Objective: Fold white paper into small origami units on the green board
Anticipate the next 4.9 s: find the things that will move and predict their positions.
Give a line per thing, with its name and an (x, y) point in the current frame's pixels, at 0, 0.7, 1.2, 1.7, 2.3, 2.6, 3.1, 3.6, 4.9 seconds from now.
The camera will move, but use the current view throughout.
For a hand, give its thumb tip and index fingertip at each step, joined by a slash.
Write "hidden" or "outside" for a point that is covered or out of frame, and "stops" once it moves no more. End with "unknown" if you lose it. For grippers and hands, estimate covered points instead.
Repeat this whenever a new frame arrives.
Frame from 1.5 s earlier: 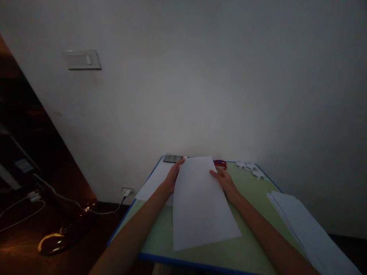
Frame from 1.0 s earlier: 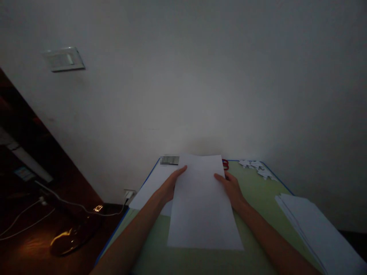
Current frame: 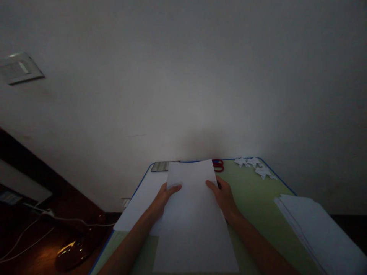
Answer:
white paper sheet: (194, 216) (195, 211) (197, 207) (198, 206) (197, 205) (193, 207) (188, 216) (207, 198) (197, 203)
left hand: (182, 185)/(181, 182) (181, 187)/(182, 182) (184, 193)/(185, 186) (183, 194)/(184, 185) (182, 192)/(183, 186) (179, 188)/(181, 182) (175, 182)/(181, 178) (175, 186)/(172, 178) (176, 187)/(173, 177)
right hand: (207, 181)/(205, 179) (208, 182)/(207, 179) (210, 185)/(210, 178) (213, 184)/(210, 178) (211, 187)/(210, 176) (208, 188)/(203, 173) (199, 203)/(182, 195) (174, 229)/(169, 199) (201, 187)/(201, 176)

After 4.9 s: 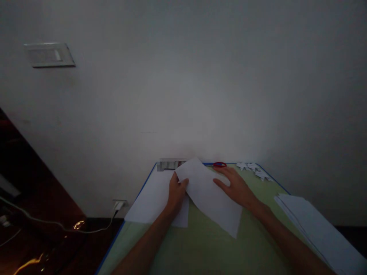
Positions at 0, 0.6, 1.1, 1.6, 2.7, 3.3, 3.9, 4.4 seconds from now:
white paper sheet: (210, 195) (214, 194) (216, 197) (210, 202) (223, 208) (226, 192) outside outside
left hand: (190, 180)/(186, 171) (195, 178)/(190, 171) (201, 181)/(196, 175) (190, 167)/(192, 165) (205, 170)/(195, 168) (201, 169)/(192, 160) outside/(177, 243) outside/(171, 270)
right hand: (215, 180)/(213, 172) (222, 170)/(224, 164) (225, 171)/(224, 169) (211, 181)/(202, 174) (234, 182)/(223, 171) (233, 170)/(223, 158) outside/(279, 274) outside

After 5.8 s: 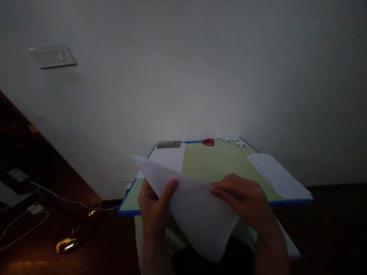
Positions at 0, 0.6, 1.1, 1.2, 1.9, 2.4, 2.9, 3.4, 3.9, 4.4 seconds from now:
white paper sheet: (198, 212) (200, 214) (206, 222) (206, 223) (208, 223) (209, 220) stops
left hand: (173, 180)/(163, 175) (171, 180)/(164, 175) (142, 183)/(149, 174) (142, 183)/(148, 174) (130, 185)/(144, 178) (136, 185)/(141, 181) (136, 186)/(142, 183) (136, 189)/(142, 184) (138, 186)/(141, 184) (137, 187)/(139, 186)
right hand: (212, 192)/(209, 190) (214, 192)/(213, 196) (218, 197)/(218, 203) (219, 197)/(220, 205) (218, 197)/(217, 199) (220, 197)/(217, 198) (221, 196)/(217, 196) (223, 196)/(218, 195) (222, 196)/(219, 198) (222, 197)/(219, 197)

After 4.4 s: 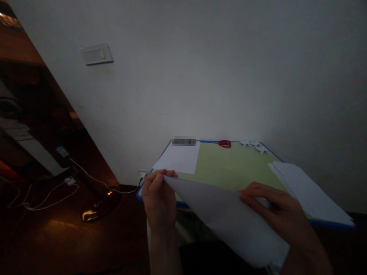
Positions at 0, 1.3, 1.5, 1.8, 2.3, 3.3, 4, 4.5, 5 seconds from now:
left hand: (161, 174)/(163, 173) (162, 173)/(162, 173) (162, 170)/(164, 171) (162, 170)/(164, 170) (163, 170)/(164, 169) (162, 171)/(163, 172) (171, 171)/(175, 171) (168, 171)/(169, 173) (167, 170)/(169, 174)
right hand: (243, 199)/(240, 199) (243, 199)/(240, 200) (242, 200)/(239, 202) (243, 199)/(241, 205) (246, 198)/(245, 206) (246, 198)/(245, 207) (250, 198)/(251, 206) (246, 198)/(244, 205) (246, 200)/(240, 191)

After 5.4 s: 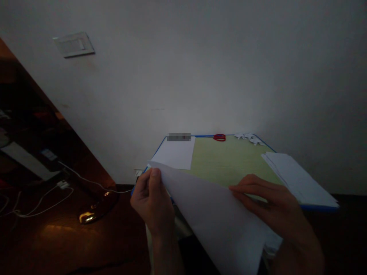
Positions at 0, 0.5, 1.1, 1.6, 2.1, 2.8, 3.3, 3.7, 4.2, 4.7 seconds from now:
white paper sheet: (219, 217) (220, 217) (222, 220) (223, 219) (223, 225) (221, 216) (222, 218) (217, 213) (219, 225) (215, 218)
left hand: (155, 170)/(158, 172) (159, 170)/(160, 170) (152, 170)/(158, 169) (153, 172)/(157, 172) (149, 176)/(154, 178) (166, 172)/(172, 176) (170, 174)/(171, 177) (168, 172)/(169, 175) (187, 177)/(186, 176) (183, 173)/(183, 176)
right hand: (238, 195)/(231, 193) (239, 194)/(233, 193) (242, 198)/(236, 197) (240, 197)/(233, 195) (241, 196)/(238, 198) (242, 194)/(239, 195) (243, 193)/(240, 194) (239, 193)/(235, 192) (226, 206)/(222, 179) (218, 191)/(209, 176)

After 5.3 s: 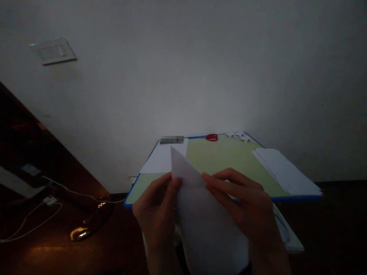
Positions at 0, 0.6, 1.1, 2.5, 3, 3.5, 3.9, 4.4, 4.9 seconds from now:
white paper sheet: (206, 222) (208, 224) (208, 226) (199, 242) (205, 230) (207, 227) (203, 226) (202, 228) (204, 232)
left hand: (176, 179)/(171, 176) (175, 178)/(174, 180) (172, 177)/(169, 180) (151, 206)/(157, 211) (174, 200)/(173, 191) (175, 190)/(174, 192) (153, 181)/(153, 186) (150, 179)/(150, 182) (150, 177)/(149, 182)
right hand: (211, 189)/(201, 176) (209, 198)/(195, 187) (207, 202)/(193, 191) (208, 223)/(192, 221) (213, 208)/(196, 202) (211, 206)/(199, 196) (218, 205)/(204, 195) (218, 205)/(205, 196) (217, 207)/(206, 200)

